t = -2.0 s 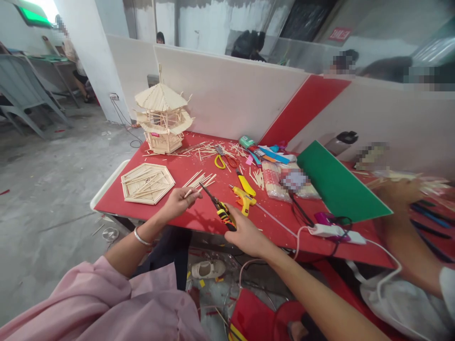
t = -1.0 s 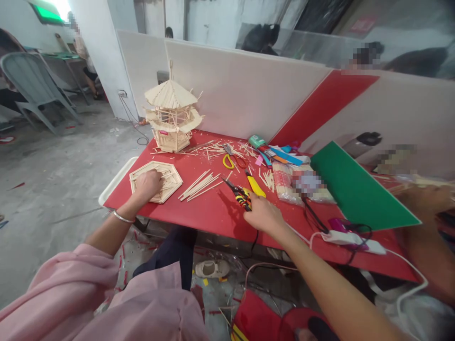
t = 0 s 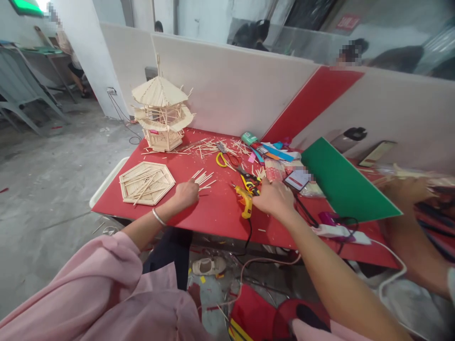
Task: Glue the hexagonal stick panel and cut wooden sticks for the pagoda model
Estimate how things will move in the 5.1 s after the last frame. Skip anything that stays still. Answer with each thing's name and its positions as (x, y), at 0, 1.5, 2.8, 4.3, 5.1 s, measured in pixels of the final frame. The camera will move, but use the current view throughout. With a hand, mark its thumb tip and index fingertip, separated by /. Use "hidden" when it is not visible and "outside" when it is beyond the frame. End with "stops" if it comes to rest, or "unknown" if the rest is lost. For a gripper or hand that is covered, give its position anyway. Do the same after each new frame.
black and yellow snips: (249, 182) (233, 207) (232, 202) (225, 208) (223, 213)
thin wooden stick: hidden (206, 182) (211, 189) (196, 190) (187, 185)
left hand: (195, 193)/(196, 193) (214, 192)/(211, 199) (216, 191)/(214, 194) (210, 194)/(205, 200) (194, 186)/(192, 192)
right hand: (251, 195)/(263, 184) (242, 226)/(242, 198) (239, 223)/(235, 197) (229, 228)/(224, 199) (235, 237)/(219, 223)

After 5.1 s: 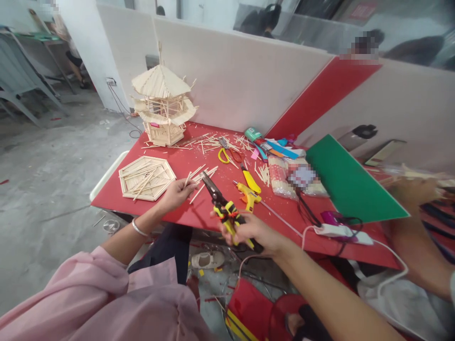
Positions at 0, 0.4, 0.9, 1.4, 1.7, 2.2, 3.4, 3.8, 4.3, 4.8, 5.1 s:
black and yellow snips: (224, 209) (235, 177) (245, 198) (238, 202) (227, 200) (222, 204) (222, 197) (220, 199) (230, 198) (220, 210) (221, 209)
thin wooden stick: hidden hidden hidden (200, 169) (202, 178) (205, 185) (205, 185) (203, 189) (202, 188) (182, 166) (169, 164)
left hand: (195, 182)/(193, 188) (147, 174)/(147, 180) (198, 191)/(198, 187) (200, 188)/(203, 187) (201, 196)/(203, 195) (211, 190)/(205, 198) (210, 190)/(208, 202) (210, 190)/(209, 202) (208, 187)/(208, 200) (181, 169)/(178, 177) (168, 170)/(170, 175)
right hand: (236, 234)/(220, 220) (237, 191)/(239, 185) (254, 218)/(248, 194) (245, 223)/(242, 193) (236, 220)/(236, 193) (230, 222)/(231, 196) (231, 215)/(230, 189) (230, 213)/(227, 196) (233, 215)/(233, 196) (225, 229)/(220, 216) (226, 230)/(221, 218)

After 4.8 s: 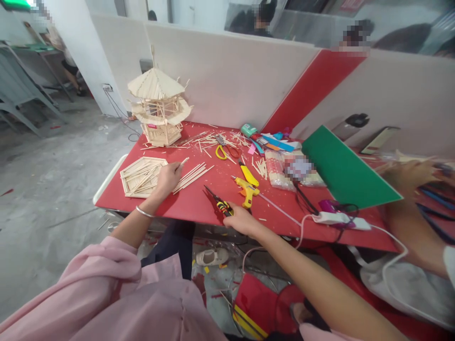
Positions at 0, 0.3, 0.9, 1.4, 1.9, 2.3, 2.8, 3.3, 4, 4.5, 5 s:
black and yellow snips: (221, 205) (221, 204) (225, 201) (225, 201) (228, 203) (229, 199) (222, 194) (223, 195) (223, 194) (226, 196) (229, 196)
thin wooden stick: (181, 164) (169, 163) hidden hidden hidden hidden hidden hidden hidden hidden hidden
thin wooden stick: hidden hidden hidden (201, 166) (202, 174) (205, 177) (209, 177) (209, 178) (208, 179) (206, 180) (200, 179)
left hand: (181, 167)/(179, 175) (168, 169)/(171, 174) (194, 178)/(195, 179) (203, 174)/(204, 176) (208, 188)/(204, 192) (206, 190)/(206, 194) (204, 192)/(207, 195) (206, 191)/(209, 193) (207, 189)/(210, 191) (213, 178)/(212, 186) (217, 179)/(212, 185)
right hand: (226, 223)/(221, 211) (227, 223)/(222, 212) (229, 219)/(227, 212) (230, 219)/(225, 212) (231, 221)/(226, 210) (235, 219)/(236, 192) (226, 212)/(231, 188) (228, 212)/(232, 189) (230, 212)/(231, 194) (231, 213)/(229, 193) (235, 215)/(231, 187)

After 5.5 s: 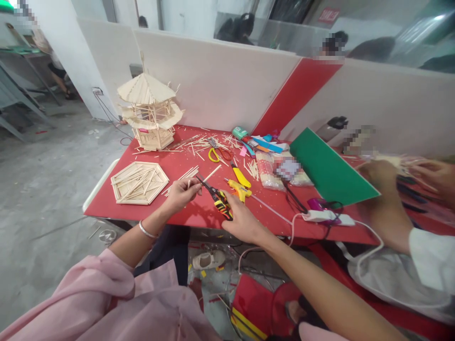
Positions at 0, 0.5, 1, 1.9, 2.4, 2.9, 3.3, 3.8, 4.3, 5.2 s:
black and yellow snips: (220, 202) (217, 198) (213, 174) (200, 198) stops
thin wooden stick: (189, 184) (181, 179) hidden hidden hidden hidden hidden hidden hidden hidden
bunch of long wooden sticks: (182, 179) (182, 179) (184, 179) (180, 167) stops
left hand: (205, 184)/(200, 194) (190, 178)/(186, 185) (180, 175)/(178, 180) (173, 175)/(175, 177) (175, 176)/(176, 179) stops
right hand: (225, 221)/(219, 193) (221, 221)/(209, 210) (216, 187)/(218, 187) (204, 165)/(207, 168) (192, 151)/(194, 152) (191, 159)/(192, 157) (258, 165)/(263, 166) (206, 183)/(209, 182) (250, 160)/(252, 159) (234, 161)/(234, 160)

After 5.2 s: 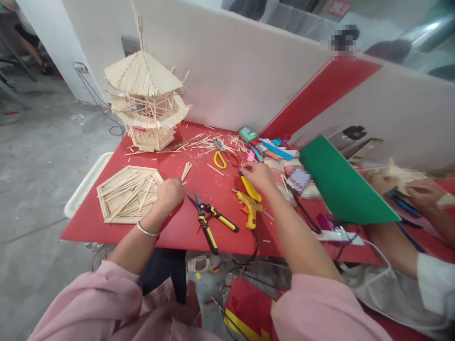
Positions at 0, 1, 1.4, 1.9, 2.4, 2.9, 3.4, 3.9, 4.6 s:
black and yellow snips: (206, 216) (207, 214) (204, 166) (202, 151) stops
bunch of long wooden sticks: (184, 175) (184, 175) (185, 176) (188, 181) (195, 192) (207, 177) (191, 178) (210, 185) (210, 183)
left hand: (179, 186)/(177, 188) (179, 187)/(179, 188) (180, 188)/(180, 188) (187, 190)/(185, 190) unknown
right hand: (243, 171)/(243, 168) (207, 235)/(213, 210) (203, 178)/(209, 173) (208, 180)/(205, 176) (193, 206)/(199, 198) (206, 196)/(200, 191) (190, 197)/(185, 192) (213, 187)/(210, 172) (204, 179)/(200, 175)

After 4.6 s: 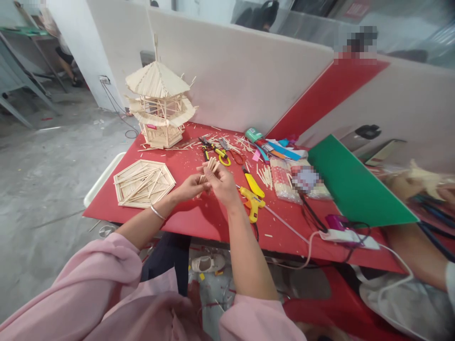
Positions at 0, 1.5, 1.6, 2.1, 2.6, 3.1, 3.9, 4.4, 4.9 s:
bunch of long wooden sticks: (210, 170) (212, 172) (212, 171) (221, 172) (216, 161) (235, 157) (235, 146) stops
pair of short wooden sticks: hidden hidden hidden (202, 177) (197, 174) (192, 182) (203, 179) (207, 200) (200, 207)
left hand: (213, 184)/(207, 192) (216, 186)/(205, 194) (217, 188)/(205, 196) (212, 174)/(209, 192) (208, 167)/(206, 184) (199, 164)/(201, 178) (212, 187)/(209, 189) (179, 201)/(182, 187) (157, 191)/(146, 173)
right hand: (205, 166)/(203, 165) (203, 172)/(198, 178) (204, 173)/(200, 179) (222, 160)/(219, 168) (205, 168)/(205, 170) (230, 153)/(232, 156) (199, 178)/(199, 175) (210, 191)/(209, 195) (202, 199)/(201, 203)

